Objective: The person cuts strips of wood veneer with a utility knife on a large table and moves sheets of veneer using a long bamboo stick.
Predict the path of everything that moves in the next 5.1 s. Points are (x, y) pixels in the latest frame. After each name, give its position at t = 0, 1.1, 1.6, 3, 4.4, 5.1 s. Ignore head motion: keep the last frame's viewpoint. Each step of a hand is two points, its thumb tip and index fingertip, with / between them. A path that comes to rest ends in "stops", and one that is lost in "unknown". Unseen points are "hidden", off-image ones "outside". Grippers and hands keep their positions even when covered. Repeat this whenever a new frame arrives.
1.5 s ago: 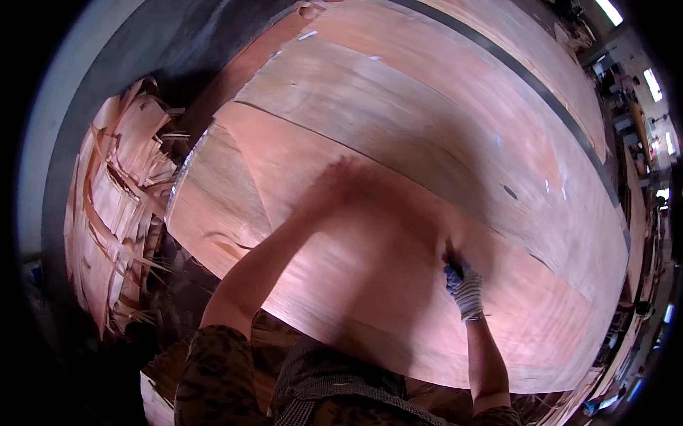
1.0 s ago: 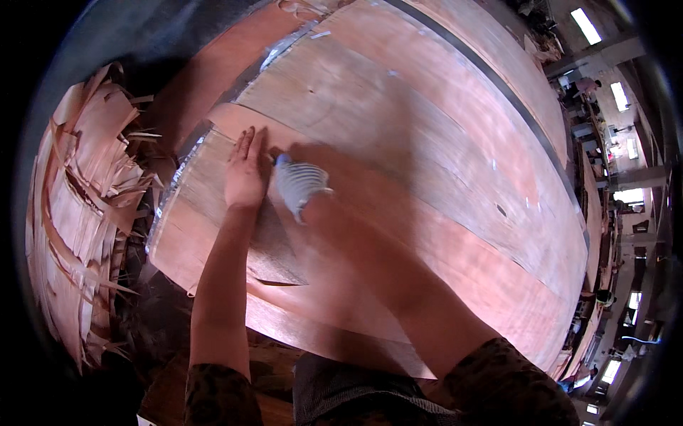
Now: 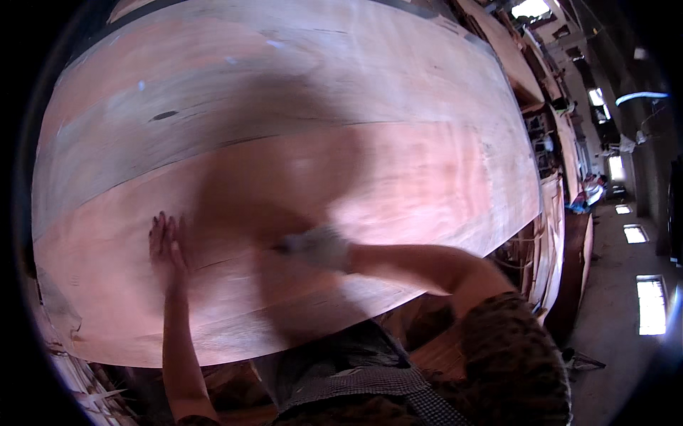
dark utility knife: (282, 248) (357, 185) (109, 194) (341, 130) (503, 158) (526, 371)
long reddish veneer sheet: (293, 218) (293, 218) (293, 218) (293, 218) (389, 160) (370, 262)
left hand: (179, 238)/(167, 215) (308, 209)/(298, 190) (61, 252)/(47, 244) (130, 196)/(118, 180) (277, 167)/(261, 146) (206, 140)/(225, 117)
right hand: (288, 249)/(288, 246) (381, 181)/(376, 177) (113, 201)/(109, 192) (349, 134)/(338, 131) (493, 157)/(493, 155) (536, 365)/(532, 357)

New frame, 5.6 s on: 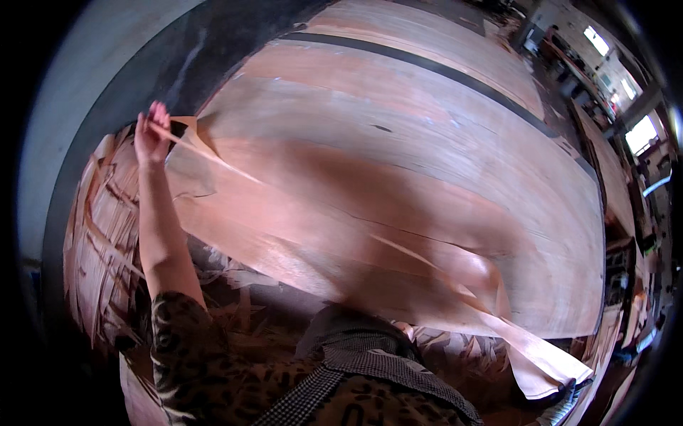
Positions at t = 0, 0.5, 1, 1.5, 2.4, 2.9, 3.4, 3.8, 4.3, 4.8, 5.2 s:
dark utility knife: (571, 390) (602, 375) (578, 423) (598, 327) (429, 177) (424, 144) (404, 153) (366, 148) (383, 139) (432, 162) (435, 141)
long reddish veneer sheet: (347, 240) (355, 244) (408, 251) (428, 197) (381, 170) (382, 142) (371, 140) (373, 139) (373, 139) (373, 139) (397, 144)
left hand: (141, 116)/(154, 103) (230, 263)/(216, 238) (330, 230)/(342, 211) (308, 148)/(310, 143) (321, 163)/(326, 157) (357, 124)/(358, 120) (345, 135)/(344, 121) (347, 133)/(343, 118) (366, 139)/(349, 115) (363, 140)/(353, 115) (368, 142)/(371, 135)
right hand: (574, 384)/(578, 379) (610, 369)/(615, 362) (590, 415)/(592, 412) (608, 320)/(606, 315) (431, 176)/(436, 167) (426, 147)/(427, 144) (404, 152)/(402, 148) (375, 154)/(372, 150) (392, 142)/(391, 139) (430, 163)/(431, 160) (435, 146)/(439, 145)

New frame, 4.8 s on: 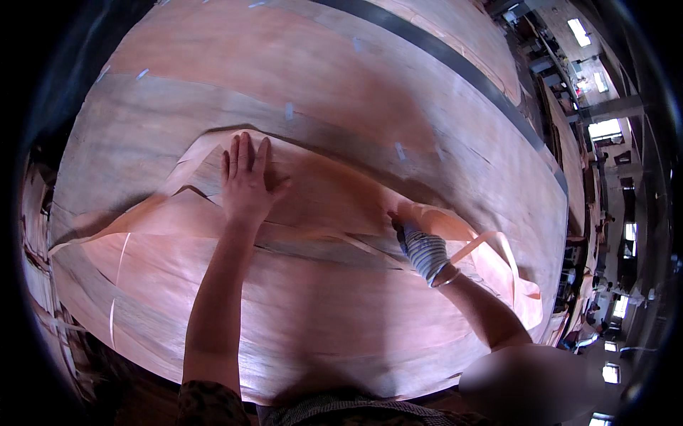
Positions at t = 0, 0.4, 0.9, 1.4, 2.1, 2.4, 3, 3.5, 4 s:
dark utility knife: (396, 223) (407, 188) (419, 267) (467, 407) outside (511, 414) (520, 379) (549, 367) (553, 342)
long reddish veneer sheet: (320, 199) (342, 197) (365, 230) (453, 305) (533, 361) (541, 352) (513, 294) (549, 334) (531, 325)
left hand: (283, 180)/(264, 137) (291, 187)/(297, 173) (288, 172)/(291, 157) (317, 328)/(320, 305) outside/(447, 417) (503, 388)/(505, 369) (516, 298)/(520, 293) (563, 324)/(568, 318) (519, 340)/(523, 331)
right hand: (393, 226)/(395, 218) (406, 197)/(413, 194) (422, 272)/(428, 273) (455, 412)/(483, 395) outside (511, 417)/(507, 414) (520, 382)/(517, 378) (550, 365)/(550, 362) (559, 336)/(557, 333)

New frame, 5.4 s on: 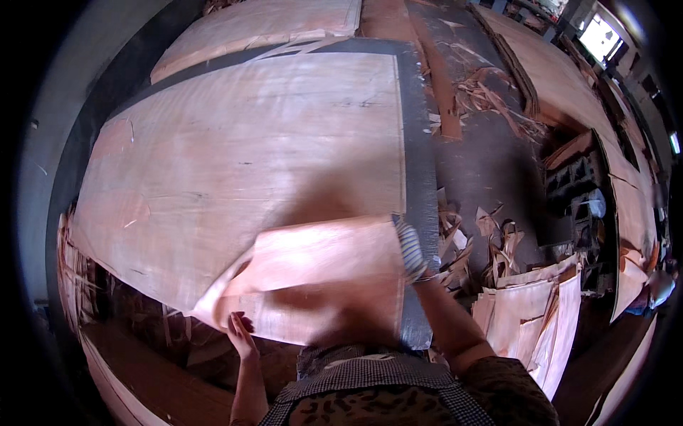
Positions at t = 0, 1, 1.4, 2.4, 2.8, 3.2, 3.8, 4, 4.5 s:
dark utility knife: (397, 224) (420, 295) (415, 292) (401, 263) (438, 248) (326, 213) (445, 251) (341, 214) (451, 225)
long reddish veneer sheet: (304, 258) (312, 277) (321, 275) (346, 237) (339, 230) (330, 232) stops
left hand: (234, 315)/(240, 316) (301, 265)/(293, 237) (331, 265)/(329, 260) (360, 235)/(362, 211) (331, 215)/(325, 196) (308, 210)/(304, 191) (329, 216)/(305, 190) (333, 219)/(305, 188) (331, 223)/(312, 191)
right hand: (386, 224)/(381, 216) (411, 275)/(405, 276) (406, 269)/(404, 271) (394, 260)/(398, 265) (429, 254)/(429, 245) (334, 220)/(335, 217) (442, 251)/(442, 244) (358, 216)/(358, 213) (452, 234)/(453, 228)

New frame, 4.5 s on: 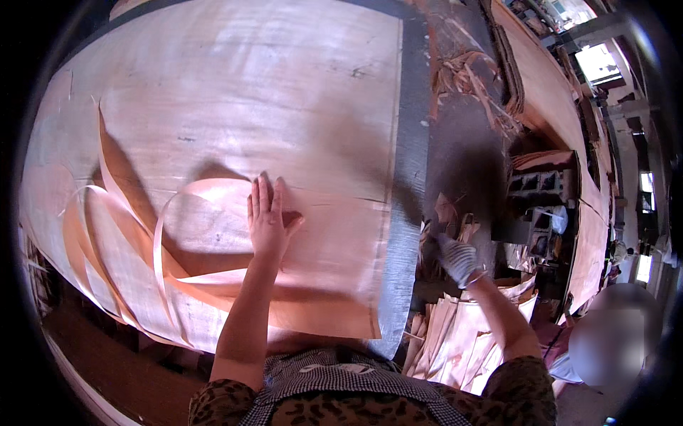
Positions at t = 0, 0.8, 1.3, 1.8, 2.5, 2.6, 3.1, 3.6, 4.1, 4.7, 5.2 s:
dark utility knife: (432, 236) (354, 228) (357, 231) (360, 222) (400, 121) (398, 114) (396, 110) (397, 102) (401, 106) (377, 83) (323, 61)
long reddish veneer sheet: (304, 256) (271, 288) (235, 273) (257, 102) (316, 77) (312, 75) (314, 81) (324, 85) (333, 88) (324, 86) (324, 86)
left hand: (296, 220)/(277, 180) (225, 255)/(223, 246) (235, 289)/(239, 281) (225, 53)/(229, 51) (276, 110)/(288, 97) (266, 112)/(279, 99) (257, 115)/(276, 97) (330, 82)/(329, 59) (338, 78)/(338, 56) (338, 71)/(337, 54) (320, 61)/(316, 45)
right hand: (432, 247)/(433, 240) (357, 237)/(358, 229) (357, 234)/(357, 226) (367, 219)/(361, 219) (395, 106)/(394, 111) (388, 101)/(389, 110) (383, 98)/(384, 107) (387, 103)/(393, 106) (386, 107)/(394, 109) (378, 89)/(383, 90) (329, 55)/(331, 60)

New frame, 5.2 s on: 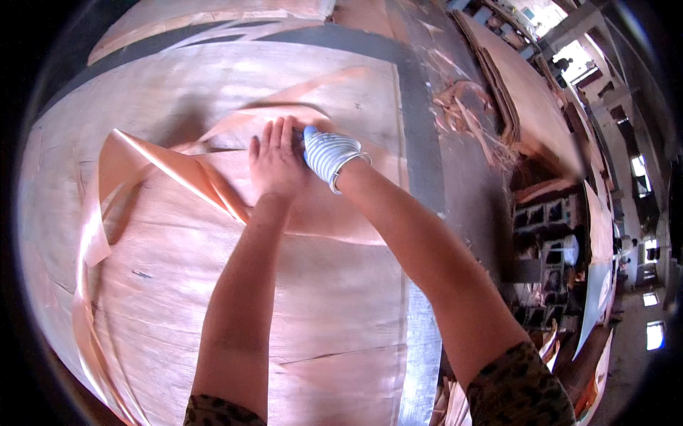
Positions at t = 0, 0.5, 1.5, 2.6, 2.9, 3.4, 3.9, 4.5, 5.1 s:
dark utility knife: (300, 142) (444, 231) (461, 222) (364, 166) (372, 163) (386, 165) (367, 350) (135, 419) hidden
long reddish veneer sheet: (293, 186) (293, 186) (293, 186) (205, 206) (146, 271) hidden hidden hidden hidden
left hand: (295, 144)/(288, 120) (314, 152)/(290, 124) (313, 157)/(297, 119) (145, 228)/(145, 202) (85, 333)/(75, 319) unknown
right hand: (307, 133)/(310, 138) (448, 236)/(446, 227) (467, 230)/(467, 221) (362, 174)/(369, 167) (373, 171)/(376, 160) (383, 176)/(387, 164) (363, 358)/(360, 352) (141, 425)/(133, 419) unknown

